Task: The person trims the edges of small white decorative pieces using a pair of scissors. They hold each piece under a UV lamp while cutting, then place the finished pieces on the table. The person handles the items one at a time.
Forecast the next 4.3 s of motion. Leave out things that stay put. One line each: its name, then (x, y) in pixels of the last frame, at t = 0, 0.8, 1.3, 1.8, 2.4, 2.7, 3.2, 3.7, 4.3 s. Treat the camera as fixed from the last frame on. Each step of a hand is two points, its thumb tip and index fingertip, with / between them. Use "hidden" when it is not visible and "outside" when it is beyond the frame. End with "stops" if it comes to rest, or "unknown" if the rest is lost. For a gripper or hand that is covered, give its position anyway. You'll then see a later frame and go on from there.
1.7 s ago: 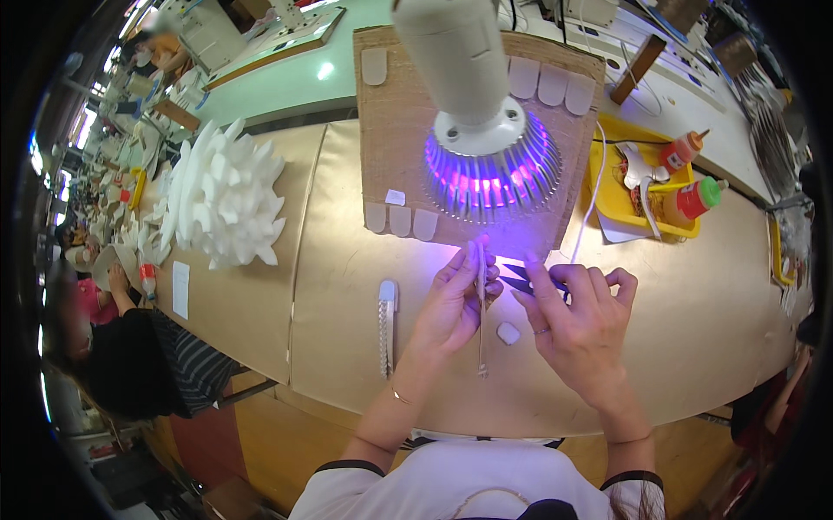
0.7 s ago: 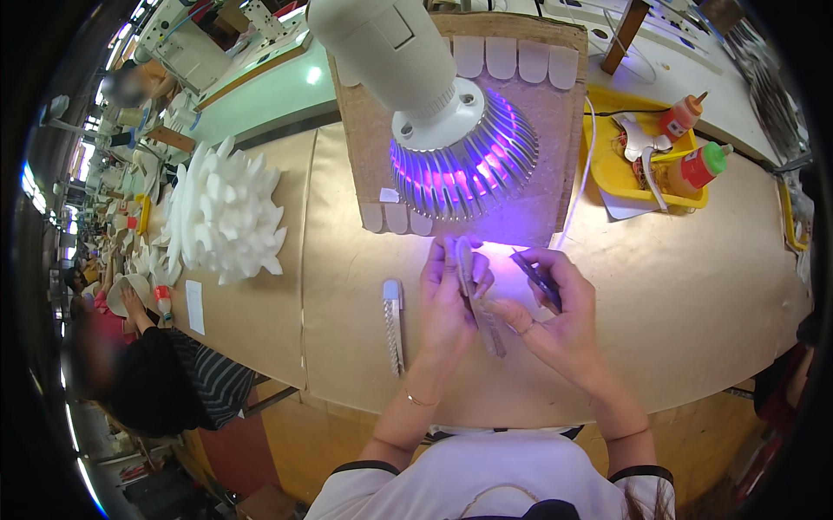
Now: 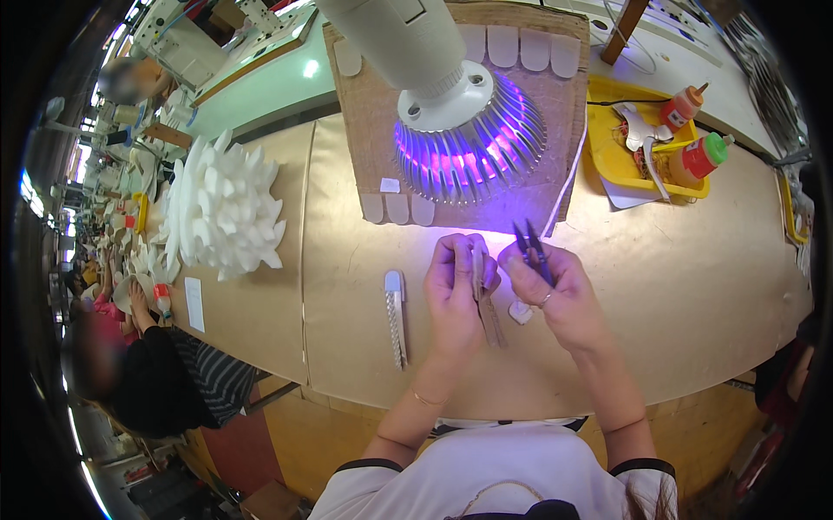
black thread snips: (535, 256) (531, 274) (527, 284) (542, 280) (544, 282) (538, 283) (514, 263) (485, 282) (478, 279)
braided double strap with rounded end tab: (483, 296) (483, 300) (486, 303) (487, 307) (503, 339) (510, 344) (480, 293) (466, 289) (461, 279)
left hand: (460, 246)/(473, 248) (454, 248)/(470, 251) (451, 248)/(470, 250) (453, 253)/(485, 256) (483, 298)/(518, 304) (496, 314)/(514, 312) (439, 255)/(453, 230) (430, 260)/(432, 220) (441, 257)/(435, 221)
right hand: (502, 273)/(501, 271) (493, 290)/(500, 278) (488, 295)/(495, 278) (502, 290)/(508, 278) (516, 290)/(512, 280) (509, 291)/(509, 289) (499, 285)/(511, 235) (506, 297)/(494, 264) (502, 291)/(488, 256)

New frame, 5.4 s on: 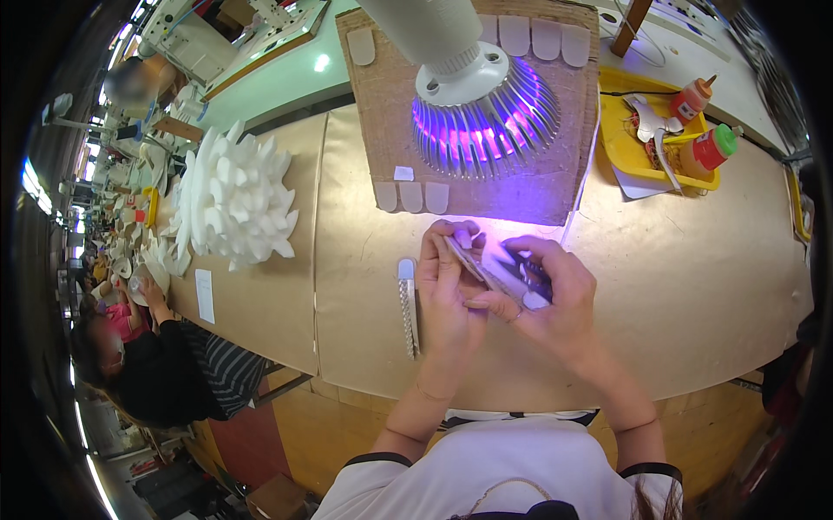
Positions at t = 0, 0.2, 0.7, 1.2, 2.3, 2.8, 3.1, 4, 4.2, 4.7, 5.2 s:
black thread snips: (525, 270) (525, 289) (558, 234) (531, 276) (509, 268) (504, 269) (511, 256) (508, 270) (507, 272) (499, 262) (495, 260)
braided double strap with rounded end tab: (482, 274) (494, 262) (467, 221) (453, 233) (391, 247) (389, 228) (403, 215) (404, 210) (411, 203) (418, 197) (409, 201)
left hand: (442, 241)/(458, 223) (450, 244)/(469, 235) (449, 233)/(467, 237) (476, 265)/(488, 259) (439, 281)/(439, 262) (436, 274)/(433, 255) (442, 255)/(439, 251) (438, 263)/(448, 245) (444, 263)/(455, 244) (458, 251)/(461, 230) (441, 246)/(449, 231)
right hand: (488, 288)/(508, 250) (511, 282)/(512, 251) (546, 239)/(537, 213) (516, 288)/(508, 272) (500, 282)/(494, 271) (480, 284)/(476, 267) (485, 274)/(479, 249) (545, 284)/(529, 242) (549, 287)/(529, 245) (551, 276)/(546, 252) (525, 271)/(519, 246)

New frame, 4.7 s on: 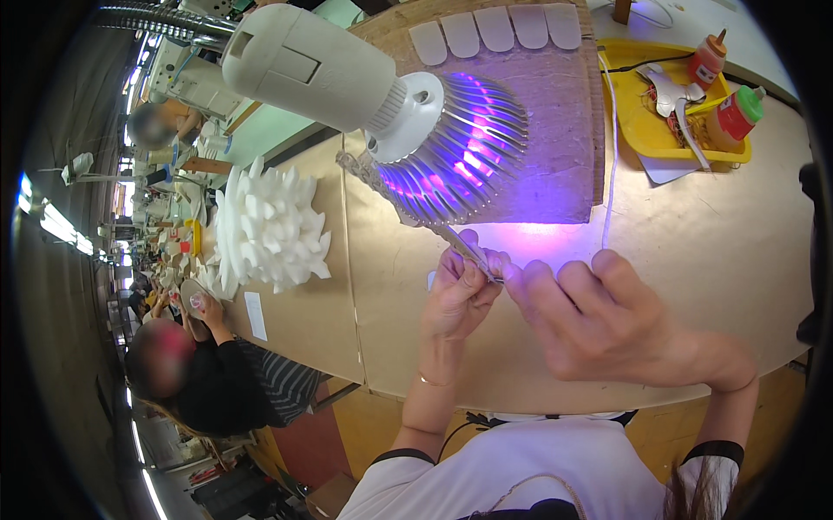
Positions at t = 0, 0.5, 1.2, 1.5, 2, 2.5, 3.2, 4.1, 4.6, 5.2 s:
black thread snips: (505, 281) (504, 276) (528, 288) (547, 296) (545, 285) (562, 276) (558, 269) (561, 302) (566, 302) (572, 303)
braided double strap with rounded end tab: (424, 218) (418, 222) (416, 234) (425, 241) (429, 247) (439, 239) (428, 246) (481, 237) (487, 242) (496, 245)
left hand: (469, 269)/(474, 245) (454, 263)/(463, 247) (464, 271)/(468, 266) (483, 270)/(480, 259) (479, 272)/(483, 261) (495, 279)/(496, 268) (475, 272)/(485, 260) (488, 285)/(499, 286) (494, 289)/(501, 288) (499, 290)/(508, 289)
right hand: (561, 290)/(553, 267) (538, 284)/(528, 260) (515, 302)/(507, 273) (537, 286)/(527, 268) (526, 287)/(532, 268) (523, 278)/(528, 257) (534, 291)/(541, 248) (551, 312)/(545, 277) unknown

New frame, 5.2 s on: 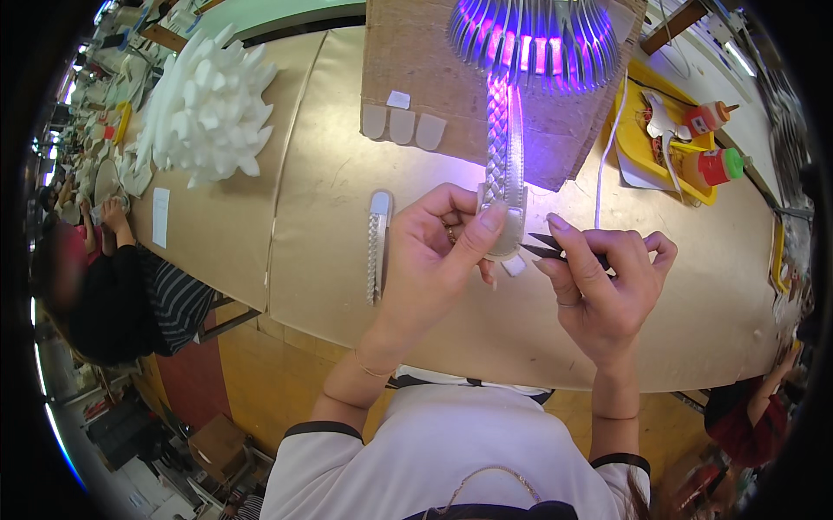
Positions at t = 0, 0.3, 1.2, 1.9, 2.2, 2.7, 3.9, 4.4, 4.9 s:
black thread snips: (562, 251) (562, 249) (554, 279) (552, 263) (515, 208) (487, 235) (526, 245) (547, 240) (545, 213)
braided double strap with rounded end tab: (504, 166) (501, 166) (519, 170) (469, 153) (462, 137) (475, 188) (415, 231) (412, 220) (402, 197)
left hand: (496, 213)/(497, 218) (496, 213)/(495, 219) (514, 225)/(507, 226) (489, 210)/(489, 212) (486, 180)/(476, 174) (478, 194)/(466, 185) (473, 247)/(455, 231) (480, 248)/(456, 227) (471, 251)/(444, 217)
right hand: (541, 260)/(555, 219) (540, 257)/(553, 217) (543, 261)/(541, 243) (514, 251)/(518, 241) (510, 216)/(515, 187) (494, 224)/(496, 201) (507, 259)/(500, 244) (514, 244)/(502, 225) (510, 237)/(494, 231)

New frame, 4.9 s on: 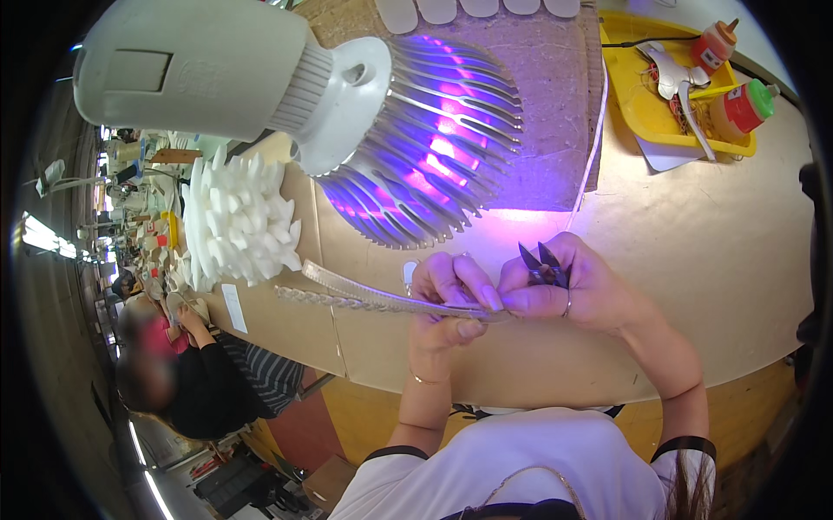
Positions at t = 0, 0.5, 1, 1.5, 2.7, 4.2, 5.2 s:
black thread snips: (547, 269) (538, 248) (539, 291) (483, 330) (497, 285) (570, 311) (566, 286)
braided double strap with rounded end tab: (396, 300) (397, 283) (398, 243) (386, 257) (395, 229) (369, 249) (403, 255)
left hand: (470, 334)/(445, 301) (453, 316)/(441, 286) (421, 290)/(429, 278) (421, 320)/(432, 291) (466, 273)/(463, 246) (458, 274)/(468, 267) (471, 281)/(479, 270)
right hand: (509, 309)/(495, 303) (506, 275)/(495, 291) (532, 309)/(522, 260) (510, 325)/(506, 303) (542, 290)/(535, 272) (500, 320)/(532, 293) (514, 293)/(529, 283)

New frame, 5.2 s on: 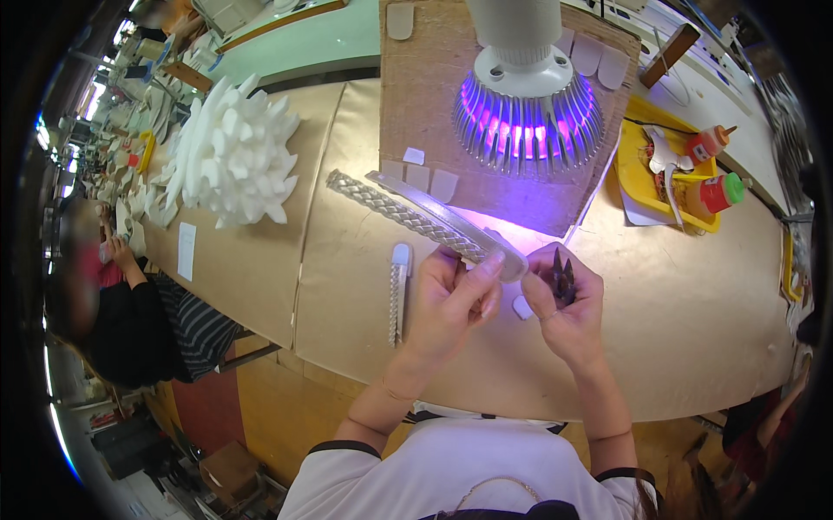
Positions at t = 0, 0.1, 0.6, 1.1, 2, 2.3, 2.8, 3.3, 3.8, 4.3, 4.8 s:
black thread snips: (562, 279) (573, 272) (578, 275) (567, 263) (523, 296) (518, 308) (541, 300) (524, 292) (530, 288) (529, 288) (532, 275)
braided double strap with rounded end tab: (429, 221) (438, 233) (465, 245) (492, 305) (504, 306) (513, 333) (529, 330) (509, 317) (518, 318) (526, 326) (516, 316)
left hand: (492, 255)/(494, 251) (493, 257)/(497, 263) (496, 269)/(498, 269) (505, 274)/(494, 244) (478, 285)/(487, 276) (483, 322)/(480, 278) (493, 322)/(499, 305) (480, 318)/(495, 305) (484, 322)/(505, 310) (477, 326)/(496, 314) (480, 310)/(491, 303)
right hand: (520, 276)/(529, 274) (533, 265)/(535, 267) (546, 270)/(539, 265) (532, 264)/(533, 264) (514, 310)/(514, 281) (519, 321)/(515, 297) (530, 337)/(520, 305) (520, 322)/(512, 299) (517, 318)/(509, 300) (512, 322)/(502, 307) (508, 306)/(504, 299)

